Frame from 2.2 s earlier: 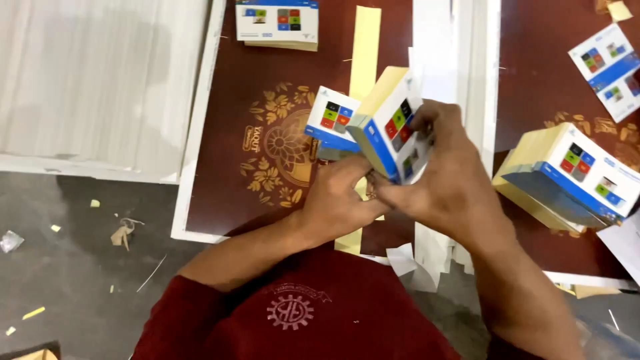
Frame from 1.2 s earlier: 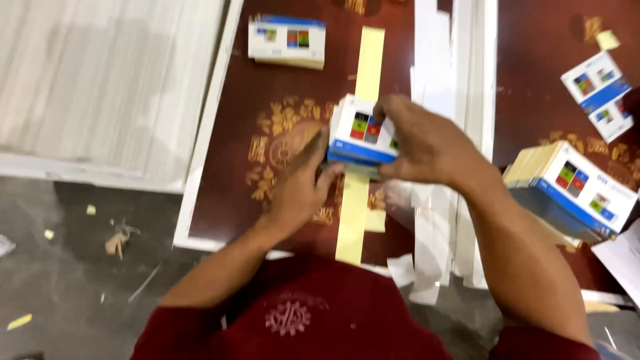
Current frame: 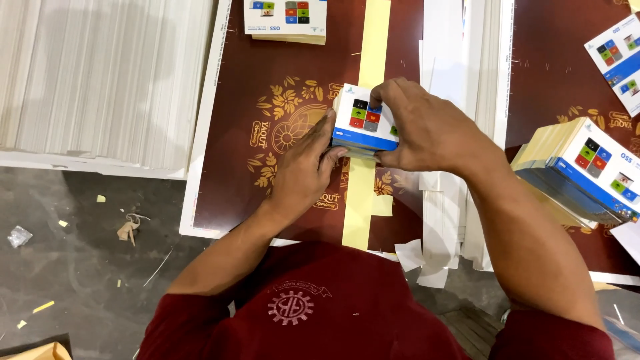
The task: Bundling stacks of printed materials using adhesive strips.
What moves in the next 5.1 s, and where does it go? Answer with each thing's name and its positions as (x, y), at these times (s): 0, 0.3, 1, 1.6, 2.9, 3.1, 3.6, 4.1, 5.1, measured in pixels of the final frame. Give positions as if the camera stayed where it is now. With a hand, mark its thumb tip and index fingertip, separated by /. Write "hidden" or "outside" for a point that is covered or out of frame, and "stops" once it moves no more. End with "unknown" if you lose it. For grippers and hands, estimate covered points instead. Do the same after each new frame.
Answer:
stack of printed OSS cards: (366, 120) (367, 119) (390, 107) (390, 117) (396, 107) (394, 110) (398, 112) (386, 125) (386, 125)
left hand: (344, 149)/(331, 109) (352, 154)/(328, 106) (355, 36)/(334, 40) (349, 152)/(384, 51) (354, 46)/(341, 58) (351, 63)/(370, 82) (355, 49)/(360, 79) (484, 52)/(422, 76) (450, 56)/(413, 73)
right hand: (383, 162)/(382, 99) (383, 163)/(382, 96) (469, 131)/(445, 121) (412, 166)/(406, 71) (487, 75)/(452, 90) (451, 85)/(409, 102) (470, 93)/(416, 108) (408, 192)/(407, 161) (409, 205)/(408, 172)

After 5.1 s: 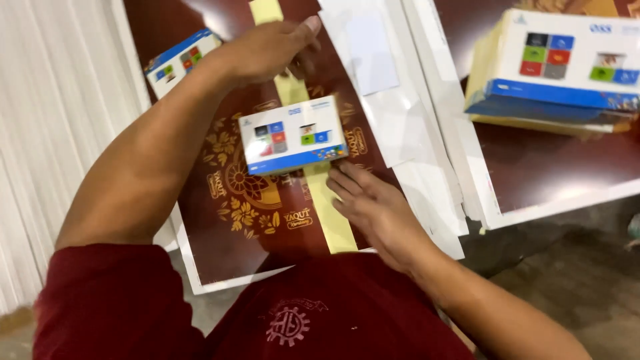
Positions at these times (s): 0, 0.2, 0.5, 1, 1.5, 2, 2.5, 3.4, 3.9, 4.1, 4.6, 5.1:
long yellow adhesive strip: (320, 188) (325, 182) (321, 174) (327, 178) (327, 176) (285, 83) (278, 87) (280, 94) (302, 97) (297, 96) (296, 85) (308, 73)
left hand: (316, 25)/(312, 53) (274, 41)/(257, 45) (281, 25)/(278, 32) (297, 34)/(282, 30) (288, 24)/(278, 25) (292, 29)/(272, 9) (283, 1)/outside (280, 106)/(244, 58) (279, 120)/(273, 111) (284, 118)/(272, 113) (271, 108)/(263, 107) (273, 107)/(266, 107)
right hand: (349, 203)/(348, 162) (343, 238)/(342, 193) (322, 222)/(328, 193) (323, 212)/(322, 215) (323, 218)/(328, 210) (299, 192)/(299, 171) (290, 140)/(302, 137) (278, 132)/(295, 86) (288, 116)/(298, 93) (278, 119)/(275, 111) (267, 95)/(270, 92) (275, 76)/(281, 77)

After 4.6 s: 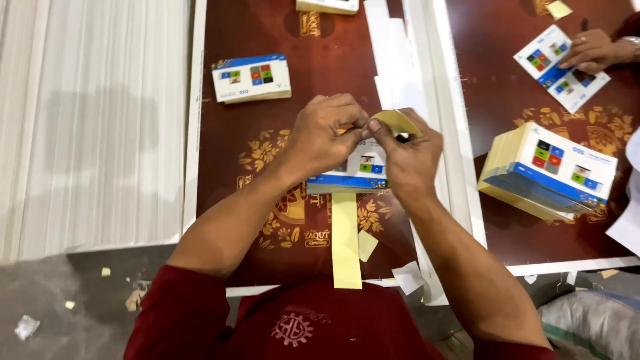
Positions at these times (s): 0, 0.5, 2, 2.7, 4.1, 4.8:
stack of printed OSS cards: (352, 170) (352, 170) (373, 150) (358, 146) stops
long yellow adhesive strip: (392, 122) (400, 117) (359, 204) (365, 171) (396, 93) (359, 177)
left hand: (368, 132)/(362, 129) (366, 132)/(357, 131) (365, 177)/(366, 156) (351, 169)/(358, 152) (337, 196)/(340, 189) (347, 190)/(348, 182)
right hand: (369, 122)/(371, 121) (379, 111)/(376, 113) (369, 244)/(358, 233) (371, 179)/(379, 163) (369, 202)/(371, 191) (357, 194)/(360, 185)

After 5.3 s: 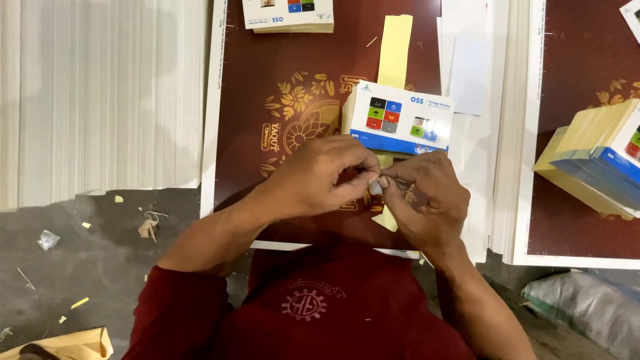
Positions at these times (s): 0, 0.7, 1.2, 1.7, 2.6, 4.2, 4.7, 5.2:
long yellow adhesive strip: (386, 162) (386, 161) (383, 158) (381, 161) (395, 81) (381, 70) (378, 91) (387, 74)
left hand: (372, 179)/(371, 172) (377, 178)/(374, 169) (372, 176)/(372, 168) (374, 177)/(371, 169) (371, 182)/(368, 173) (396, 215)/(398, 194) (382, 216)/(397, 185) (380, 225)/(403, 207)
right hand: (383, 179)/(390, 173) (385, 174)/(392, 168) (383, 178)/(391, 170) (383, 175)/(390, 169) (381, 179)/(387, 172) (410, 202)/(419, 188) unknown

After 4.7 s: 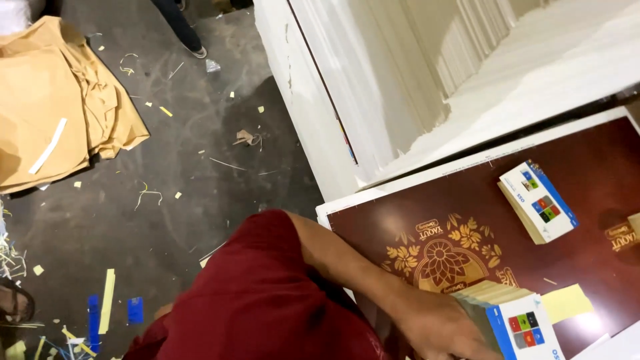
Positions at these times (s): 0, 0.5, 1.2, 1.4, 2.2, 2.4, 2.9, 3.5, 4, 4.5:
stack of printed OSS cards: (520, 325) (520, 325) (520, 325) (520, 325) (557, 315) (577, 316) (558, 322) (548, 316) stops
long yellow adhesive strip: (565, 303) (582, 303) (500, 324) (500, 329) (536, 333) stops
left hand: outside outside (456, 332)/(491, 333) (442, 315)/(477, 330) (504, 300)/(573, 276) (514, 298)/(583, 243) (501, 292)/(514, 280) (501, 289)/(505, 282) (501, 252)/(512, 238) (536, 278)/(537, 258)

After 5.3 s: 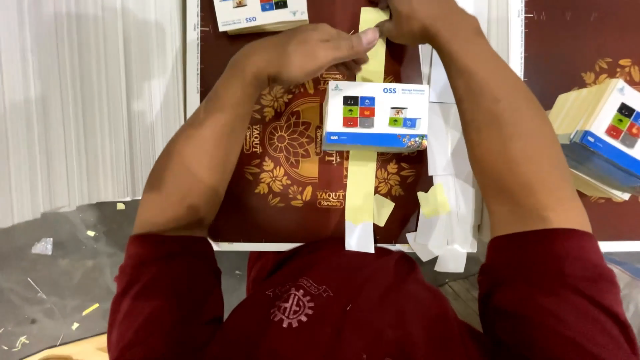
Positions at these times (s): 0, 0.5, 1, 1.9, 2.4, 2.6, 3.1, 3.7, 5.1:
stack of printed OSS cards: (376, 116) (376, 116) (376, 116) (376, 116) (364, 130) (368, 127) (368, 123) (369, 127) (367, 132)
long yellow adhesive strip: (361, 175) (358, 175) (358, 175) (354, 186) (350, 197) (349, 195) (348, 188) (356, 189) (366, 146)
left hand: (372, 42)/(361, 55) (377, 53)/(362, 91) (376, 42)/(365, 92) (353, 165)/(359, 130) (351, 170)/(357, 161) (354, 166)/(358, 157) (355, 155)/(362, 140) (356, 157)/(360, 141) (357, 161)/(351, 157)
right hand: (377, 36)/(376, 6) (370, 36)/(368, 10) (368, 29)/(382, 23) unknown

